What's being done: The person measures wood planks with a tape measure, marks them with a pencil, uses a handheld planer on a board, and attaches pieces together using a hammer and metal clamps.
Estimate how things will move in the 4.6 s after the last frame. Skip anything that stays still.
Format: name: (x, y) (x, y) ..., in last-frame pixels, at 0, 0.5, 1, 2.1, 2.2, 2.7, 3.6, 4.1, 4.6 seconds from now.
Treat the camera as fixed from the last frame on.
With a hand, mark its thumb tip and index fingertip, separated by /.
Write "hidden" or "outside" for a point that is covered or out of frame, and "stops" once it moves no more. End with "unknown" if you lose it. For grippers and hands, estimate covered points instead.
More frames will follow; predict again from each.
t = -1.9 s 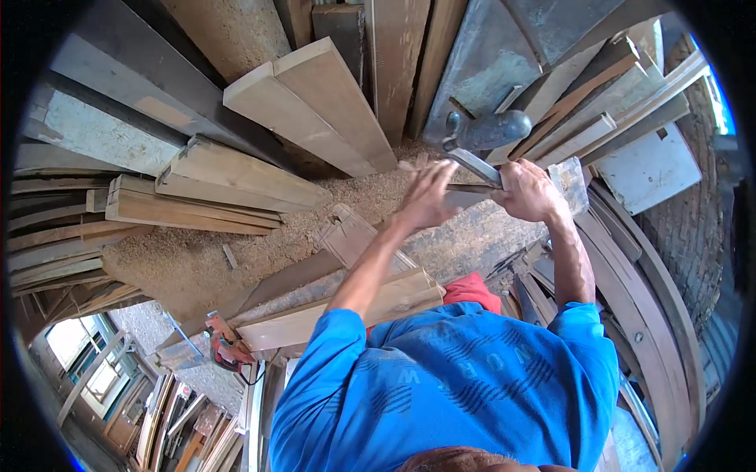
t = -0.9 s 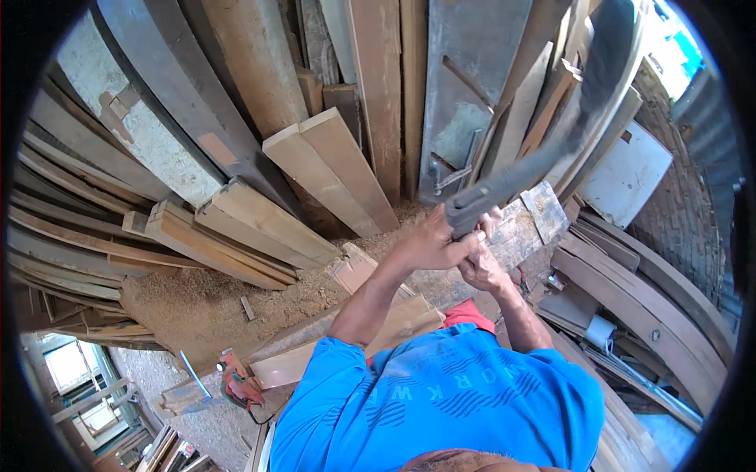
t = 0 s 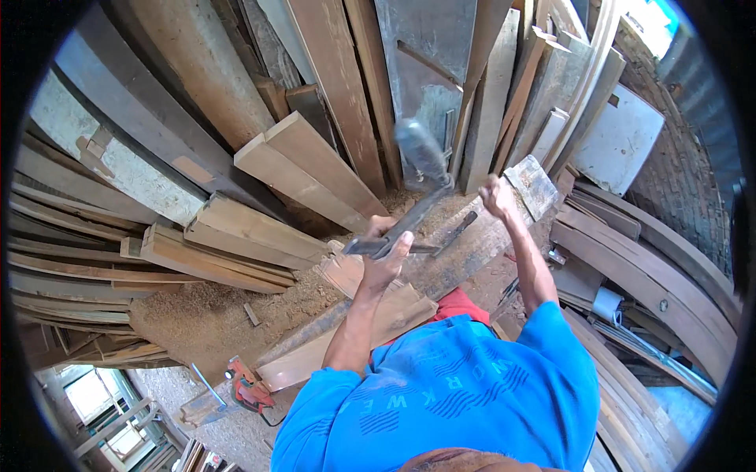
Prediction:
metal bar clamp with grey handle: (404, 227) (397, 229) (415, 221) (442, 283) (442, 284) (445, 281) (463, 296) (490, 275) (462, 267)
long metal bar clamp with dark bar: (448, 139) (448, 147) (461, 158) (586, 276) (584, 282) (591, 280) (610, 246) (586, 301) (553, 266)
left hand: (410, 235)/(396, 230) (402, 238)/(394, 249) (418, 232)/(401, 232) (431, 294)/(431, 274) (437, 294)/(441, 269) (438, 291)/(441, 274) (449, 299)/(446, 289) (465, 282)/(455, 266) (450, 272)/(433, 255)
right hand: (479, 188)/(485, 182) (447, 133)/(460, 130) (448, 141)/(460, 152) (645, 244)/(637, 239) (640, 254)/(632, 249) (644, 247)/(629, 233) (637, 168)/(622, 189) (634, 226)/(614, 230) (605, 181)/(567, 179)

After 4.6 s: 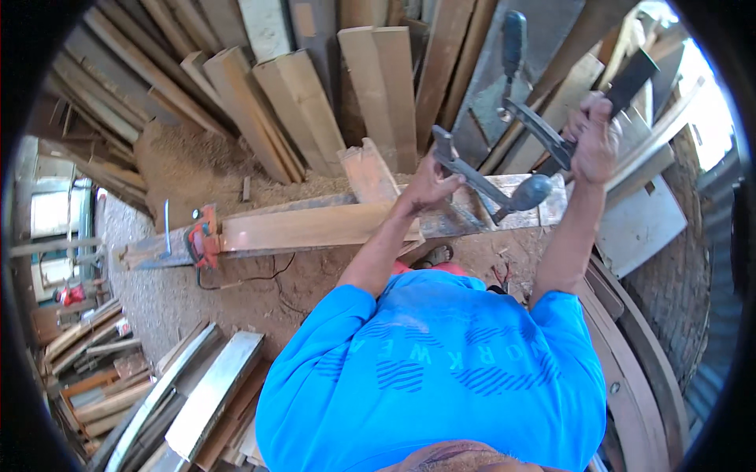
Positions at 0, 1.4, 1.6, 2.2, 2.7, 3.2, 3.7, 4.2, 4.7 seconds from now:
metal bar clamp with grey handle: (475, 181) (476, 173) (456, 178) (473, 152) (483, 150) (413, 153) (228, 270) (280, 327) (361, 342)
long metal bar clamp with dark bar: (560, 149) (586, 172) (595, 184) (550, 163) (518, 127) (421, 110) (202, 240) (278, 306) (346, 331)
left hand: (464, 179)/(457, 157) (465, 170)/(463, 167) (444, 177)/(442, 170) (475, 182)/(470, 169) (490, 194)/(487, 187) (461, 177)/(443, 187) (252, 266)/(257, 273) (301, 330)/(305, 334) (381, 330)/(389, 330)
right hand: (606, 103)/(582, 106) (642, 145)/(618, 147) (652, 166)/(629, 170) (576, 135)/(555, 149) (558, 155)/(525, 118) (507, 179)/(511, 181) (392, 210)/(395, 193) (380, 219)/(376, 194) (345, 219)/(346, 206)

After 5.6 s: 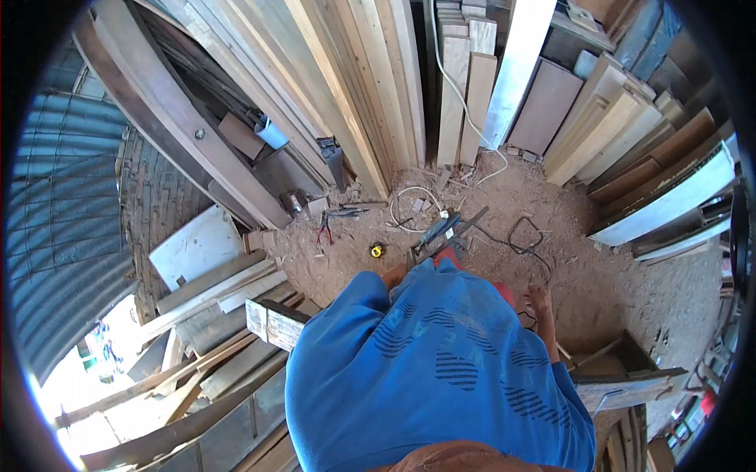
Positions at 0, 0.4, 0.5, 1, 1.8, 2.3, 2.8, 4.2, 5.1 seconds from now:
metal bar clamp with grey handle: (430, 237) (449, 236) (461, 237) (503, 228) (500, 237) (494, 218) (531, 177) (622, 169) (552, 160)
long metal bar clamp with dark bar: (454, 234) (475, 236) (486, 239) (516, 226) (513, 232) (504, 217) (552, 174) (640, 159) (557, 152)
left hand: (413, 275)/(409, 273) (440, 270)/(434, 269) (450, 272)/(443, 271) (483, 269)/(475, 265) (490, 284)/(481, 284) (492, 259)/(483, 262) (541, 203)/(529, 200) (627, 212)/(605, 197) (324, 21)/(272, 25)
right hand: (530, 284)/(525, 293) (543, 290)/(540, 297) (552, 293)/(548, 301) (582, 321)/(576, 326) (561, 331)/(564, 333) (571, 259)/(569, 266) (587, 181)/(584, 172) (596, 241)/(599, 218) (571, 213)/(577, 219)

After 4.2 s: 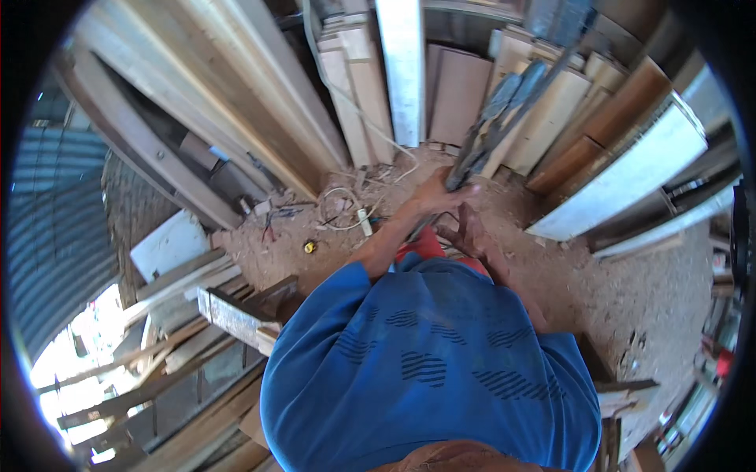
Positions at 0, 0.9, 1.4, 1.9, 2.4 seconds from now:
metal bar clamp with grey handle: (472, 144) (428, 149) (429, 160) (421, 161) (410, 143)
long metal bar clamp with dark bar: (502, 127) (434, 140) (435, 153) (429, 153) (421, 144)
long pale wooden plank: (219, 106) (219, 106) (201, 91) (143, 172) (128, 179)
left hand: (476, 193)/(460, 179) (203, 77)/(176, 85) (182, 64)/(154, 69) (154, 158)/(142, 166) (153, 160)/(136, 171)
right hand: (440, 229)/(448, 204) (444, 202)/(453, 207) (443, 211)/(449, 215) (439, 203)/(446, 208) (440, 178)/(448, 180)

